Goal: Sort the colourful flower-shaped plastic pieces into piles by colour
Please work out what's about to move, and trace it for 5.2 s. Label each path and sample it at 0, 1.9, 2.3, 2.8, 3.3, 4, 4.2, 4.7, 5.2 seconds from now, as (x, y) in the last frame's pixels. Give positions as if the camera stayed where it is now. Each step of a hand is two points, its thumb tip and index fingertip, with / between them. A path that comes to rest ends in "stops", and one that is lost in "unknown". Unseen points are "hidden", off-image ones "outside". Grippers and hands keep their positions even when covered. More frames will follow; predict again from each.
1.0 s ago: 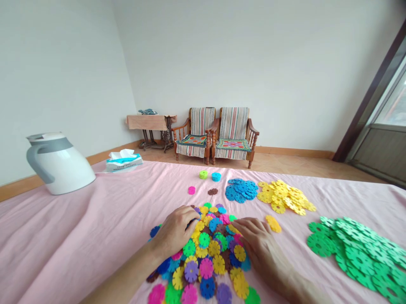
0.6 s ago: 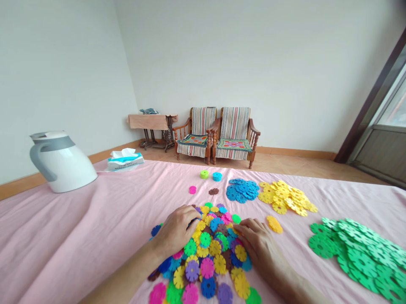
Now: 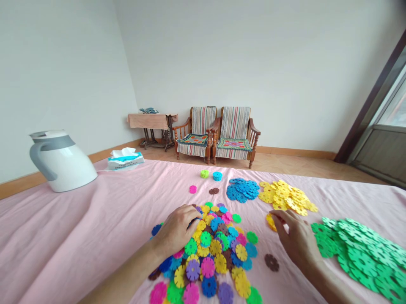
brown flower-shaped piece: (271, 263) hidden (214, 191) stops
green flower-shaped piece: hidden hidden hidden hidden (212, 224) (176, 190) stops
left hand: (199, 220)/(204, 221) (194, 217)/(199, 218) (194, 217)/(199, 220) (193, 216)/(198, 219) (208, 226)/(211, 219) (177, 192)/(177, 191) (177, 191)/(178, 190) (175, 197)/(177, 197) (187, 223)/(193, 219)

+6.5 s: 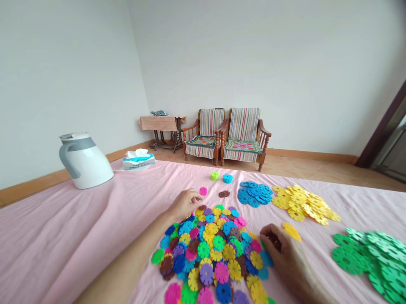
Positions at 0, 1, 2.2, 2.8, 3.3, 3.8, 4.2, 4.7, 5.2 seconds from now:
purple flower-shaped piece: hidden hidden hidden hidden (199, 183) (204, 191) (208, 196) (209, 202) (205, 200)
left hand: (201, 203)/(204, 202) (203, 209)/(207, 205) (207, 208)/(210, 208) (209, 215)/(210, 213) (198, 185)/(195, 184) (201, 191)/(203, 187) (205, 196)/(208, 194) (210, 200)/(209, 200) (202, 199)/(205, 198)

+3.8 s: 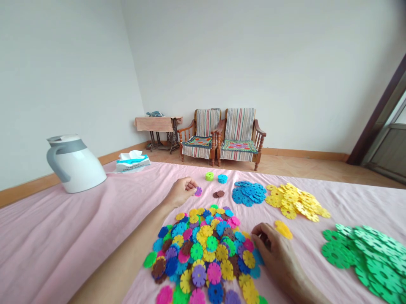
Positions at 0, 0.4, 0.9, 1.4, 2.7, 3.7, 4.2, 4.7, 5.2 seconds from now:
purple flower-shaped piece: (198, 193) (201, 197) (203, 203) (199, 201) (203, 191) (204, 187) (192, 181) stops
left hand: (195, 192)/(197, 189) (199, 197)/(202, 195) (204, 201)/(203, 201) (196, 200)/(199, 199) (199, 191)/(200, 193) (200, 189)/(200, 191) (190, 182)/(189, 182) (190, 177)/(189, 176) (209, 226)/(214, 228)
right hand: (254, 236)/(253, 243) (253, 236)/(254, 243) (252, 238)/(252, 244) (251, 239)/(251, 243) (252, 237)/(251, 243) (253, 238)/(251, 245) (252, 238)/(251, 243) (251, 239)/(251, 244) (248, 239)/(246, 238)

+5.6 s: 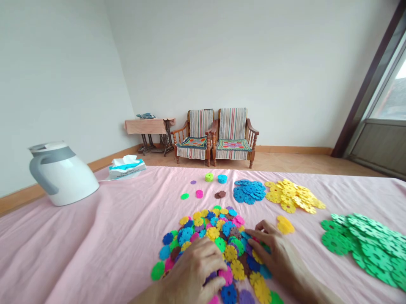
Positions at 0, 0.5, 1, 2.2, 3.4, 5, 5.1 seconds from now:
left hand: (227, 280)/(228, 280) (218, 251)/(223, 253) (228, 243)/(236, 229) (214, 222)/(218, 223) (217, 227)/(220, 230) stops
right hand: (249, 240)/(243, 235) (254, 235)/(251, 238) (255, 236)/(249, 233) (259, 214)/(259, 219) (270, 259)/(265, 254) outside/(254, 274) (273, 301)/(251, 263)

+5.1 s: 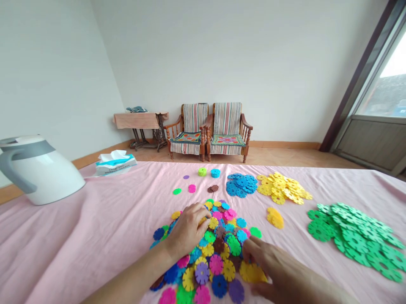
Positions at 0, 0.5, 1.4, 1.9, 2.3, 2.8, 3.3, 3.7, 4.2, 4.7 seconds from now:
yellow flower-shaped piece: (249, 272) (249, 246) (272, 221) hidden hidden hidden hidden hidden hidden hidden
yellow flower-shaped piece: hidden (245, 260) (245, 260) (266, 225) (270, 224) (275, 222) hidden hidden hidden hidden
yellow flower-shaped piece: hidden hidden hidden (244, 261) (244, 261) (243, 261) (263, 228) (268, 226) (274, 224) hidden
yellow flower-shaped piece: hidden (268, 290) (268, 290) (268, 290) (268, 290) (268, 290) (268, 290) (268, 290) (267, 288) (272, 224)
right hand: (261, 289)/(241, 254) (251, 241)/(251, 250) (249, 264)/(244, 255) (268, 223)/(271, 229) (266, 228)/(267, 232) (248, 268)/(241, 255) (265, 226)/(266, 230) (272, 238)/(273, 241) (283, 296)/(273, 285) (276, 228)/(282, 231)

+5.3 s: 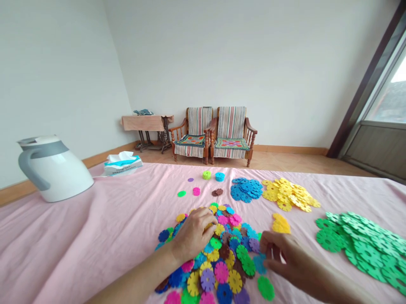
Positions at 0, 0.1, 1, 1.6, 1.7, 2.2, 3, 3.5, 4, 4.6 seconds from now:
green flower-shaped piece: hidden hidden hidden hidden hidden hidden (217, 245) (182, 198) stops
left hand: (215, 226)/(219, 230) (216, 226)/(220, 231) (217, 227)/(220, 230) (217, 226)/(220, 230) (217, 226)/(220, 230) (216, 226)/(220, 231) (220, 225)/(221, 228) (179, 199)/(181, 199) (175, 198)/(178, 198) (176, 200)/(179, 199)
right hand: (273, 261)/(268, 259) (276, 275)/(265, 265) (261, 257)/(258, 259) (272, 288)/(260, 276) (274, 289)/(261, 275) (278, 286)/(268, 278) (246, 246)/(249, 254) (251, 239)/(247, 243) (246, 238)/(244, 245) (203, 211)/(201, 207)

